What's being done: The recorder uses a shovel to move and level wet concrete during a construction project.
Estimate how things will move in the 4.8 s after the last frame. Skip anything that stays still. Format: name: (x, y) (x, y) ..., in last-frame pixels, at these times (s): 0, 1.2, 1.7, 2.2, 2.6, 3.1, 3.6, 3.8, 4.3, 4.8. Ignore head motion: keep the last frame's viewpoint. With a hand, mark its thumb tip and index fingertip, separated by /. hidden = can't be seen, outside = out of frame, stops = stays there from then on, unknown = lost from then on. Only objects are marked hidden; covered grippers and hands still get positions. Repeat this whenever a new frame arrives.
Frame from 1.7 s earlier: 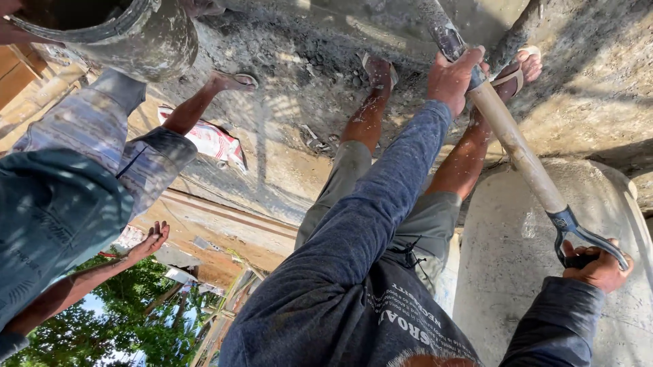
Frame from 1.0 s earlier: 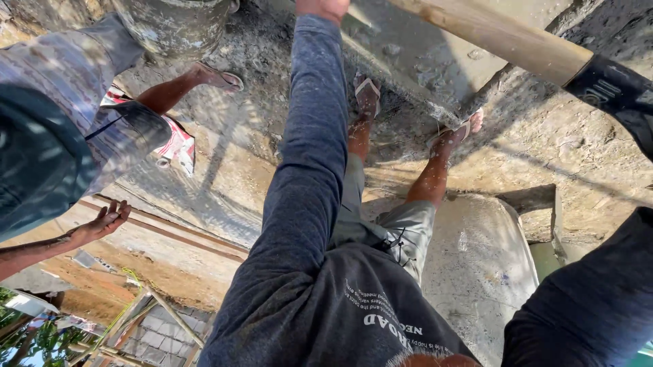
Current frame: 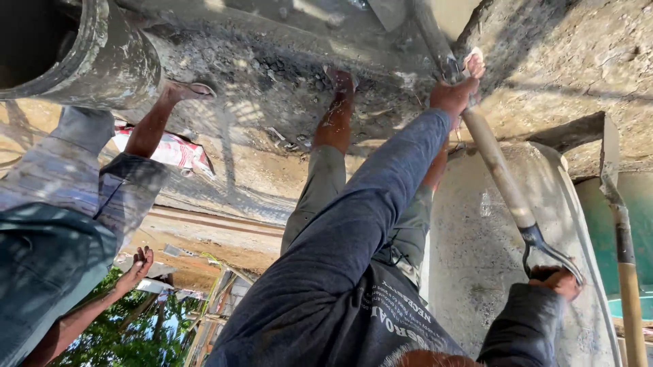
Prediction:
wooden-shafted shovel with black D-grip: (497, 166) (437, 36) (477, 138) (559, 227) (516, 269) outside outside outside outside outside
left hand: (474, 83)/(468, 89) outside (338, 43)/(344, 45) (515, 124)/(512, 121) (455, 145)/(462, 141) (345, 167)/(348, 154) (351, 180)/(355, 183) (333, 182)/(339, 186) (348, 184)/(343, 197) (410, 172)/(411, 157)
right hand: (579, 273)/(569, 279) outside outside outside outside outside outside outside outside outside

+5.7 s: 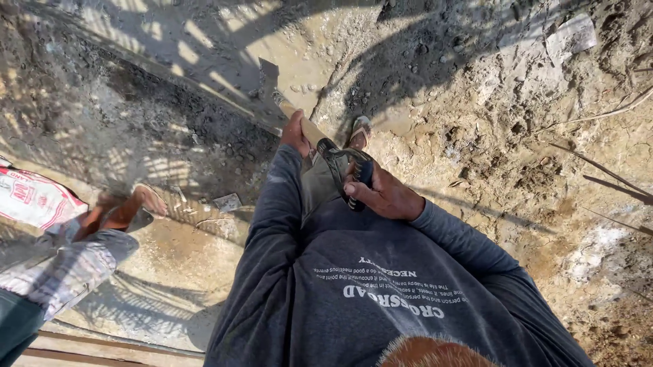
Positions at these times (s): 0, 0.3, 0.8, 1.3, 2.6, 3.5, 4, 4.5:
wooden-shafted shovel with black D-grip: (308, 131) (330, 115) (399, 46) outside outside outside (467, 4) (516, 3)
left hand: (297, 108)/(304, 113) (313, 94)/(318, 100) (322, 50)/(338, 57) outside outside outside outside outside
right hand: (347, 186)/(347, 176) (384, 147)/(385, 143) (548, 36)/(539, 27) outside outside outside (595, 29)/(598, 35) outside

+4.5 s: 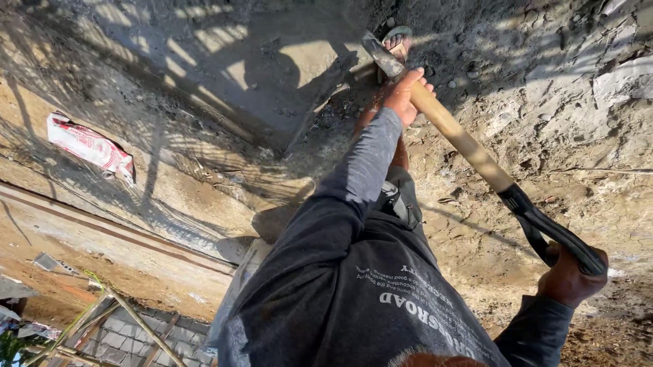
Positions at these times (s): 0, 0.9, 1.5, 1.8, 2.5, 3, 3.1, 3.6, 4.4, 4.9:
wooden-shafted shovel with black D-grip: (457, 136) (414, 103) (494, 129) (435, 95) (425, 106) (507, 121) (489, 109) (433, 69) (353, 83) (261, 105)
left hand: (416, 69)/(417, 73) (376, 51)/(378, 52) (470, 65)/(467, 67) (410, 45)/(409, 48) (386, 55)/(386, 56) (483, 74)/(481, 80) (463, 65)/(461, 72) (402, 28)/(403, 34) (315, 41)/(325, 48) (307, 107)/(326, 108)
right hand: (562, 242)/(565, 248) (528, 177)/(531, 181) (587, 253)/(589, 257) (540, 168)/(541, 169) (537, 192)/(541, 197) (589, 238)/(612, 214) (604, 199)/(610, 201) (551, 147)/(552, 156) (483, 179)/(501, 187) (349, 191)/(366, 174)

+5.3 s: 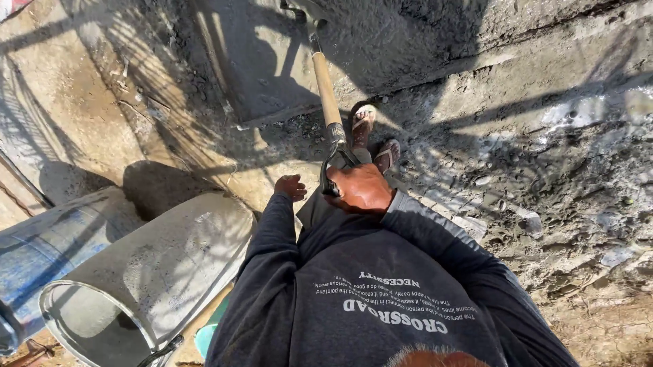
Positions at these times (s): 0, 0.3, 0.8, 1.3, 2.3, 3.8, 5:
wooden-shafted shovel with black D-grip: (325, 89) (310, 93) (262, 87) (229, 89) (279, 70) (277, 56) (278, 49)
left hand: (300, 174)/(307, 178) (312, 173)/(313, 176) (299, 184)/(303, 186) (279, 172)/(283, 171) (317, 165)/(321, 166) (322, 168)/(329, 171) (325, 170)/(331, 173)
right hand: (334, 196)/(333, 177) (316, 194)/(320, 171) (285, 166)/(298, 147) (264, 147)/(280, 132) (330, 109)/(349, 90) (327, 74)/(355, 46) (334, 73)/(360, 49)

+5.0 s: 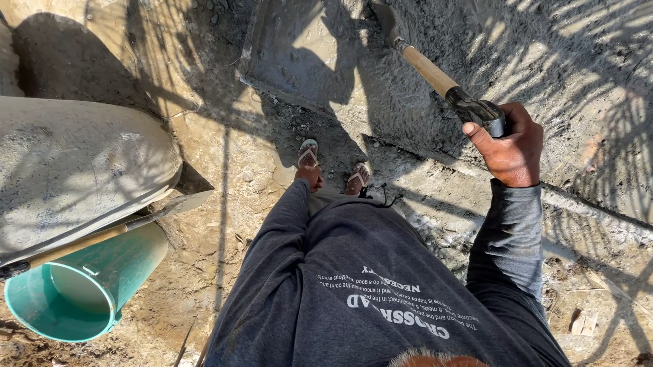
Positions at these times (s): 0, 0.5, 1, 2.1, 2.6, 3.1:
wooden-shafted shovel with black D-grip: (428, 70) (428, 70) (430, 69) (451, 73) (447, 73) (444, 74)
right hand: (466, 124)/(489, 120) (462, 126)/(487, 124) (461, 127)/(487, 125) (468, 133)/(487, 125) (471, 138)/(488, 128) (478, 130)/(500, 125)

